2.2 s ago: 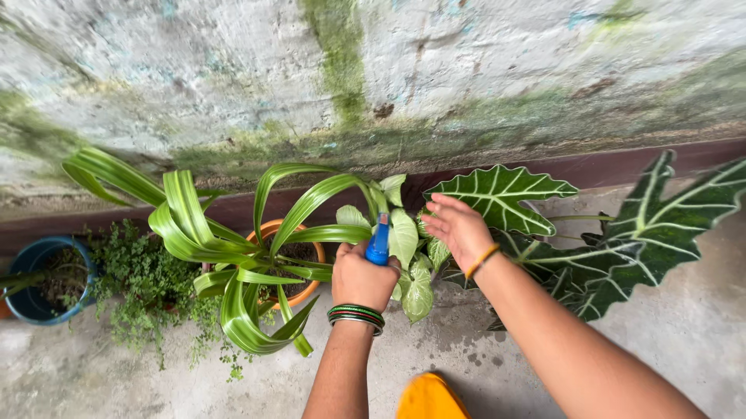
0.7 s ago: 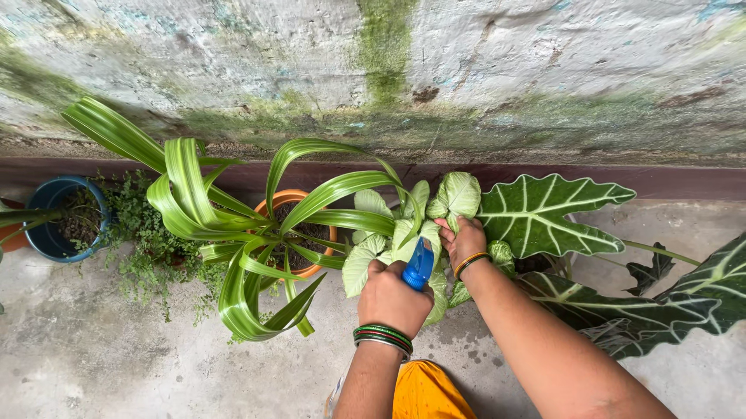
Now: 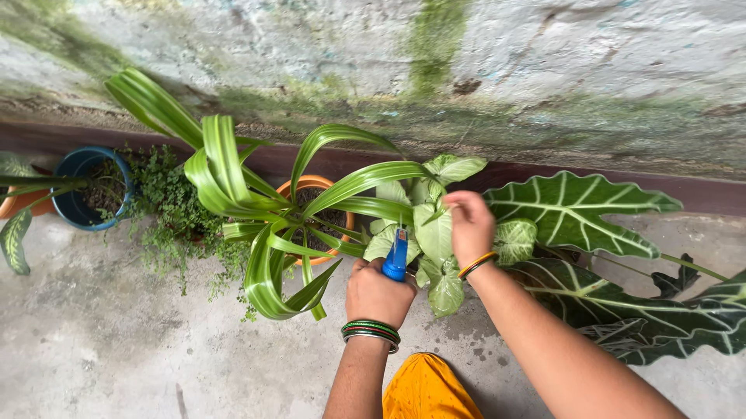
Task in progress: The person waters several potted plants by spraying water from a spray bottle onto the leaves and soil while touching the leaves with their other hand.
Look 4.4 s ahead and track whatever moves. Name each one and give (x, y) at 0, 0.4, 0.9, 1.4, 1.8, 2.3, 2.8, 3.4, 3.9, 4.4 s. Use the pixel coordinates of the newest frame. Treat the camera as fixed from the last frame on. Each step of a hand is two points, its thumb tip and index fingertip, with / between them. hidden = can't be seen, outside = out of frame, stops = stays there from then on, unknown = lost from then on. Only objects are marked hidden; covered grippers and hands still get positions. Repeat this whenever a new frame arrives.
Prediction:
clear spray bottle with blue trigger head: (394, 263) (390, 272) (376, 280) (382, 302) (387, 314) (432, 331) (435, 342) (395, 338) (399, 329) (427, 359)
left hand: (406, 275)/(388, 267) (399, 285)/(383, 269) (385, 296)/(371, 273) (388, 316)/(375, 304) (390, 330)/(379, 320) (436, 347)/(423, 336) (437, 360)/(424, 347) (399, 351)/(390, 335) (399, 345)/(393, 325) (443, 377)/(424, 342)
right hand: (454, 205)/(453, 197) (385, 214)/(381, 213) (382, 276)/(382, 268) (397, 249)/(387, 252) (417, 268)/(414, 264) (451, 273)/(453, 267) (448, 297)/(444, 290) (450, 306)/(444, 296) (409, 321)/(403, 308) (417, 393)/(426, 350)

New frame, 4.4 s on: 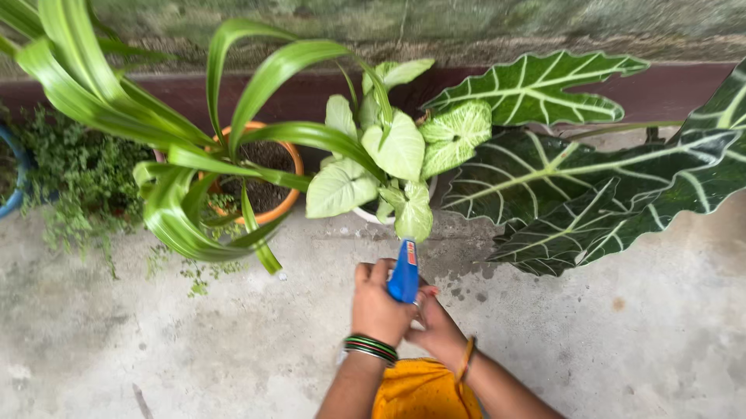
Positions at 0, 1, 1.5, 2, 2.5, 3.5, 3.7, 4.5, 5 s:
clear spray bottle with blue trigger head: (403, 285) (475, 260) (475, 271) (480, 261) (478, 260) (478, 243) (478, 243) (461, 256) (462, 259)
left hand: (421, 295)/(396, 264) (403, 211)/(420, 199) (394, 211)/(424, 193) (390, 206)/(423, 187) (399, 221)/(408, 193) (394, 222)/(392, 192) (394, 223)/(392, 191) (396, 222)/(387, 191) (400, 223)/(393, 192)
right hand: (400, 325)/(404, 280) (455, 265)/(452, 246) (454, 267)/(454, 247) (461, 256)/(467, 242) (461, 256)/(463, 234) (460, 234)/(459, 207) (461, 230)/(462, 208) (442, 247)/(443, 223) (447, 254)/(446, 239)

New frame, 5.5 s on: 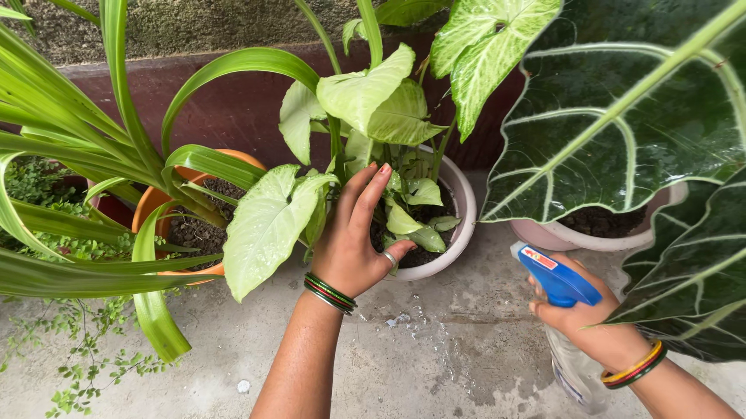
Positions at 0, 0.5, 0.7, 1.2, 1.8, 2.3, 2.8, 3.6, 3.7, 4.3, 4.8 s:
clear spray bottle with blue trigger head: (568, 324) (553, 324) (544, 324) (456, 324) (413, 296) (344, 316) (250, 301) (186, 332) (185, 330) (200, 323) (209, 337)
left hand: (412, 249)/(385, 168) (419, 266)/(394, 181) (426, 272)/(403, 187) (309, 353)/(307, 296) (285, 382)/(255, 329) (270, 365)/(269, 282) (248, 322)/(236, 264) (193, 279)/(193, 279) (192, 269)/(191, 277) (199, 256)/(193, 272) (214, 276)/(205, 286)
right hand: (531, 307)/(529, 265) (521, 299)/(519, 256) (506, 304)/(508, 269) (418, 320)/(408, 278) (373, 282)/(370, 246) (306, 291)/(315, 252) (229, 300)/(261, 279) (163, 408)/(211, 313) (166, 404)/(202, 316) (190, 383)/(203, 321) (198, 403)/(209, 340)

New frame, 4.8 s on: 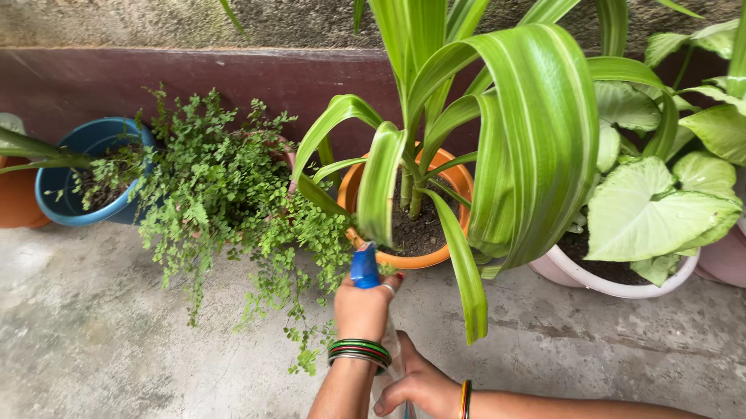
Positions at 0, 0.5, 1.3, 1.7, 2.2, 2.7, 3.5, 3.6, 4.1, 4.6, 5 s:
clear spray bottle with blue trigger head: (387, 338) (387, 344) (397, 322) (397, 327) (421, 320) (449, 298) (522, 358) (555, 383) outside (634, 403) (625, 344)
left hand: (397, 275)/(380, 283) (403, 274)/(384, 280) (396, 248)/(385, 263) (414, 266)/(398, 275) (452, 294)/(426, 296) (472, 278)/(445, 274) (484, 379)/(452, 301) (461, 362)/(449, 300) (472, 342)/(484, 277) (478, 346)/(486, 273) (489, 341)/(489, 272)
right hand: (388, 407)/(374, 338) (383, 404)/(373, 340) (401, 380)/(384, 311) (392, 394)/(388, 320) (412, 363)/(412, 314) (466, 305)/(449, 272) (500, 362)/(487, 311) (537, 392)/(516, 338) outside/(606, 385) (589, 410)/(576, 364) (580, 363)/(575, 304)

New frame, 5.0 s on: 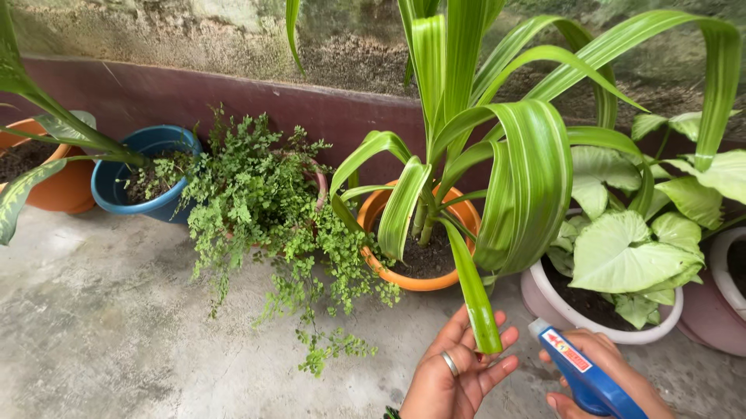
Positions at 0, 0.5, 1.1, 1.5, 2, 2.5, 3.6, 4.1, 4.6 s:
clear spray bottle with blue trigger head: (592, 382) (634, 381) (643, 417) (617, 408) (620, 367) (619, 353) outside outside outside
left hand: (473, 356)/(478, 300) (496, 314)/(441, 231) (461, 228)/(479, 225) (407, 206)/(437, 203) (471, 249)/(492, 245) (506, 270)/(493, 241) (596, 385)/(587, 326) unknown
right hand: (552, 397)/(551, 341) (615, 391)/(598, 351) outside/(601, 390) outside/(587, 388) (578, 392)/(573, 340) (573, 374)/(570, 331) outside/(731, 255) outside/(734, 220) (720, 219)/(682, 165)

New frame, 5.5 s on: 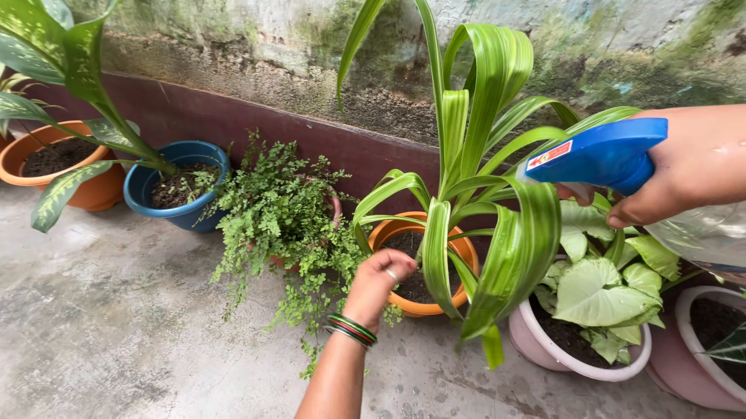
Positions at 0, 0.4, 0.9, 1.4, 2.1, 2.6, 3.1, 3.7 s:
clear spray bottle with blue trigger head: (664, 204) (633, 199) (611, 181) (586, 218) (676, 193) outside (745, 339) outside
left hand: (406, 264)/(408, 259) (412, 276)/(410, 266) (403, 271)/(406, 263) (413, 266)/(421, 227) (417, 270)/(424, 226) (422, 226)/(402, 186) (491, 213)/(483, 185) (437, 253)/(436, 224)
right hand: (607, 229)/(567, 193) (582, 227)/(528, 178) (570, 215)/(523, 179) (550, 258)/(492, 221) (611, 210)/(578, 163) (697, 247)/(666, 198) (657, 310)/(622, 268) (696, 269)/(655, 213)

